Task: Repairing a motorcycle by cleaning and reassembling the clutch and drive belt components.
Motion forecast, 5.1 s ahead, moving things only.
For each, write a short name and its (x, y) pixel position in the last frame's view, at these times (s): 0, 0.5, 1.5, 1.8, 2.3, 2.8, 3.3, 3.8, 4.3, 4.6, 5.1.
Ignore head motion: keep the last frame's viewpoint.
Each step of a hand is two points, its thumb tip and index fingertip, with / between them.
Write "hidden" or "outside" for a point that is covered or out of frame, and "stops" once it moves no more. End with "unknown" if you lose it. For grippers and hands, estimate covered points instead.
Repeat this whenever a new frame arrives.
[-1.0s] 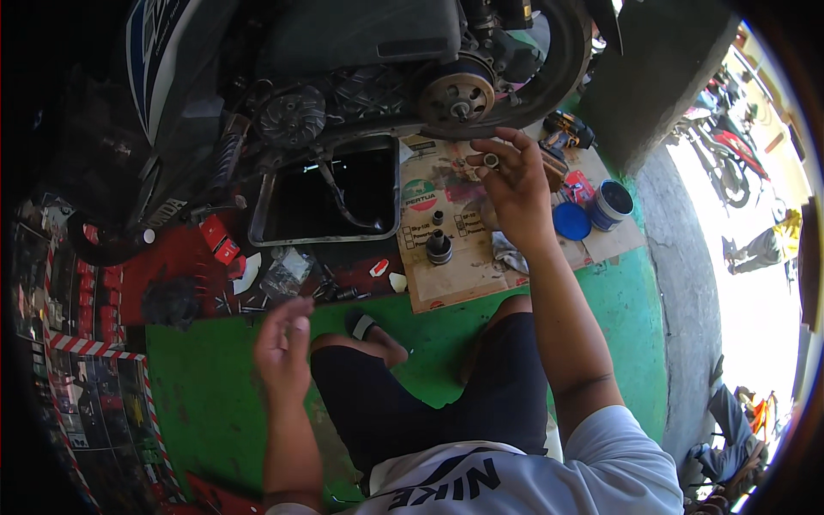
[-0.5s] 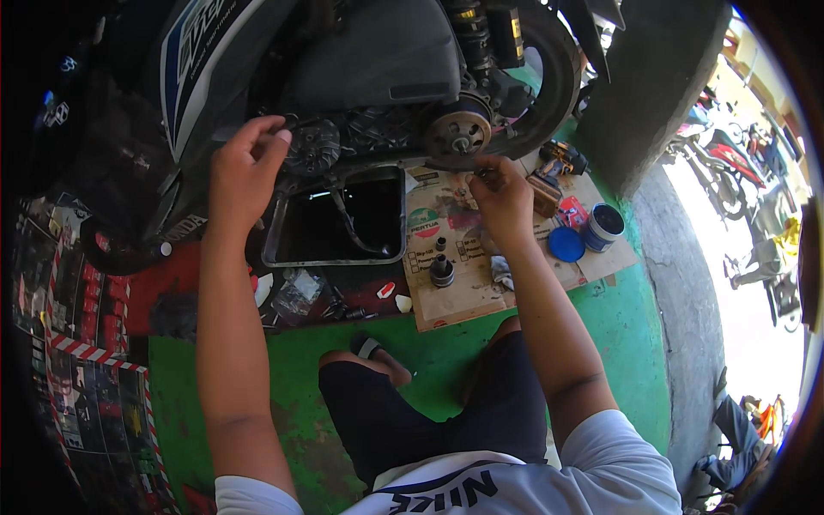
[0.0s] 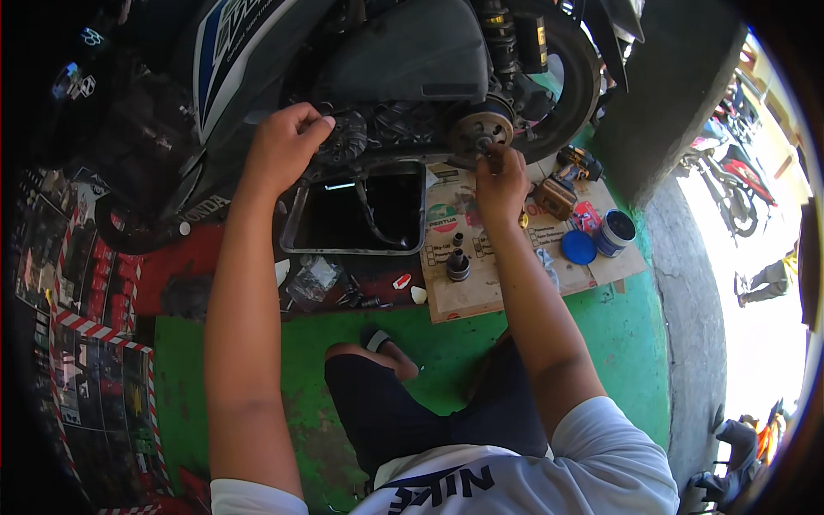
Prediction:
small metal nut: hidden hidden hidden (486, 154) (484, 151) (485, 150) (483, 149) (491, 135) (485, 144) stops
crumpled light grey rag: (547, 268) (547, 268) (547, 268) (547, 268) (547, 268) (547, 268) (547, 268) (547, 268) (547, 268) (525, 267) (525, 275)
right hand: (484, 162)/(489, 152) (490, 147)/(500, 147) (457, 168)/(466, 165) (463, 161)/(475, 160) (449, 168)/(460, 163) (442, 170)/(453, 165) (451, 165)/(456, 167) (489, 135)/(484, 153) (545, 209)/(539, 229) (533, 274)/(537, 272) (541, 272)/(542, 267)

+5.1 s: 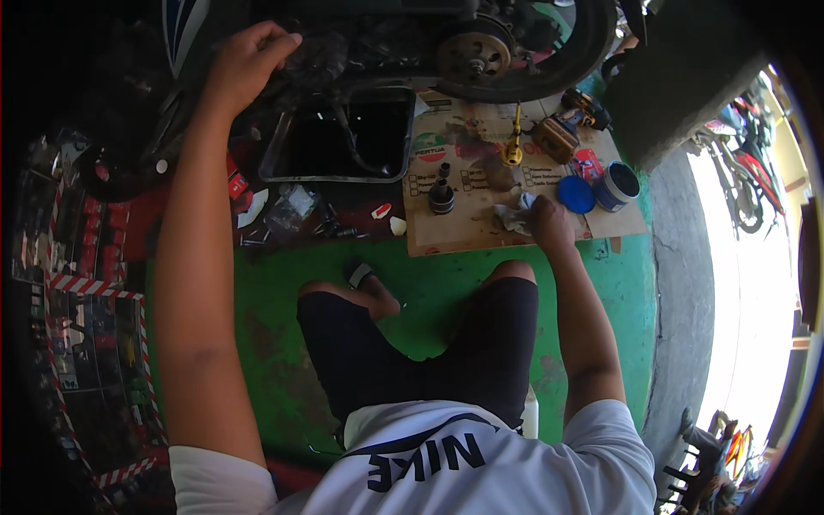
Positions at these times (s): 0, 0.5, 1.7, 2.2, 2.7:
yellow and black cordless impact wrench: (568, 125) (568, 125) (579, 139) (582, 143) (618, 160)
left hand: (291, 39)/(285, 53) (302, 61)/(288, 64) (340, 247)/(342, 231) (345, 250)/(348, 234) (350, 241)/(352, 226)
right hand: (533, 214)/(534, 210) (534, 220)/(534, 211) (581, 120)/(580, 130) (586, 116)/(586, 127) (640, 127)/(630, 125)

